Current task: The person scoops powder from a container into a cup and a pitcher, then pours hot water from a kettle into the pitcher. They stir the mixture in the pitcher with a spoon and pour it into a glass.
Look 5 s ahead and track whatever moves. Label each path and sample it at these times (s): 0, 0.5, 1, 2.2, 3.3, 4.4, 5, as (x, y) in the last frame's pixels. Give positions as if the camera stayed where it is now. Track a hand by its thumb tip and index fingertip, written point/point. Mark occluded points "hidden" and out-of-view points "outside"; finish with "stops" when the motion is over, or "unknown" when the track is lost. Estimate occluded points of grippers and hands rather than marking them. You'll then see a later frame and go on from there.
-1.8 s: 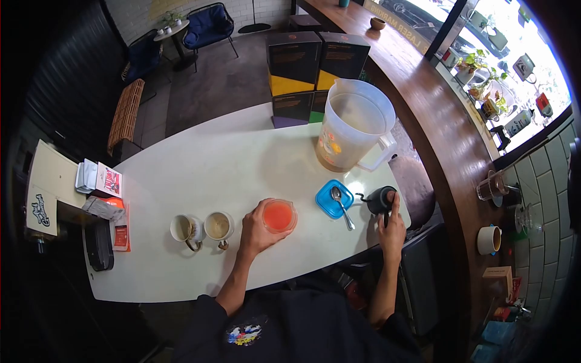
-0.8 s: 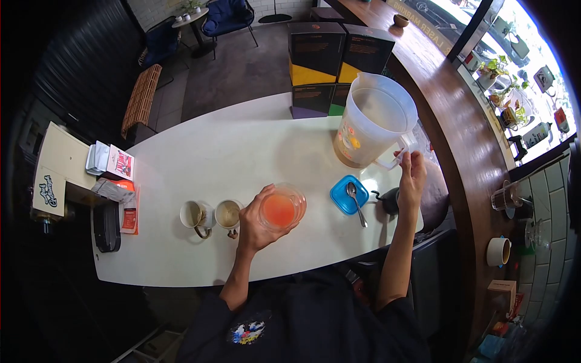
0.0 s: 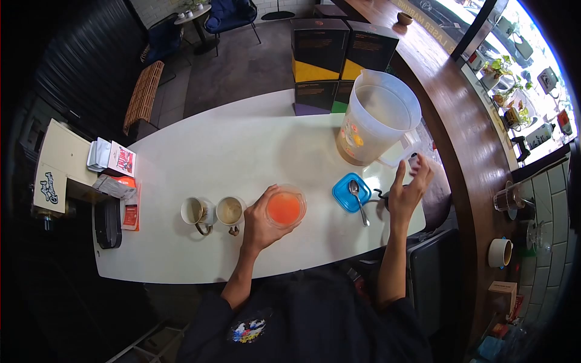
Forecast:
clear glass cup of orange-red drink: (285, 207) (291, 211) (292, 214) stops
metal spoon: (359, 201) (358, 198) (356, 193) (294, 215) (295, 213) (289, 212) (290, 219)
left hand: (298, 221)/(279, 188) (301, 225)/(287, 193) (302, 230)/(288, 196) (302, 230)/(285, 198) (301, 232)/(284, 198) stops
right hand: (404, 160)/(410, 155) (362, 216)/(368, 215) (366, 203)/(368, 210) (298, 214)/(296, 212) (301, 212)/(301, 211) (295, 214)/(294, 211) (296, 219)/(295, 217)

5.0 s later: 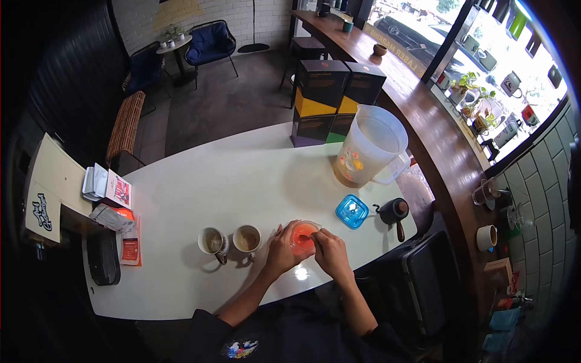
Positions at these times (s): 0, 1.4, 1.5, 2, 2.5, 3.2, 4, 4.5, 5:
right hand: (314, 238)/(313, 236) (311, 235)/(309, 232) (310, 236)/(307, 232) (314, 234)/(312, 231) (306, 237)/(305, 233) (314, 235)/(312, 231) (307, 247)/(305, 243) (310, 242)/(309, 238) (313, 243)/(312, 240)

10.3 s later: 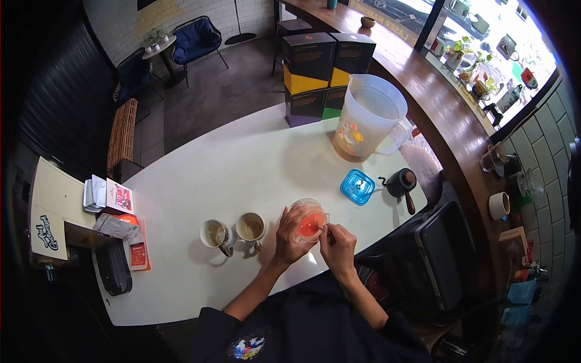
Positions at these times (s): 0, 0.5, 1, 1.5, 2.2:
metal spoon: (323, 228) (325, 220) (323, 219) (365, 199) (361, 197)
right hand: (324, 227)/(325, 226) (329, 226)/(328, 219) (331, 225)/(328, 218) (386, 212)/(381, 205) (363, 213)/(369, 205)

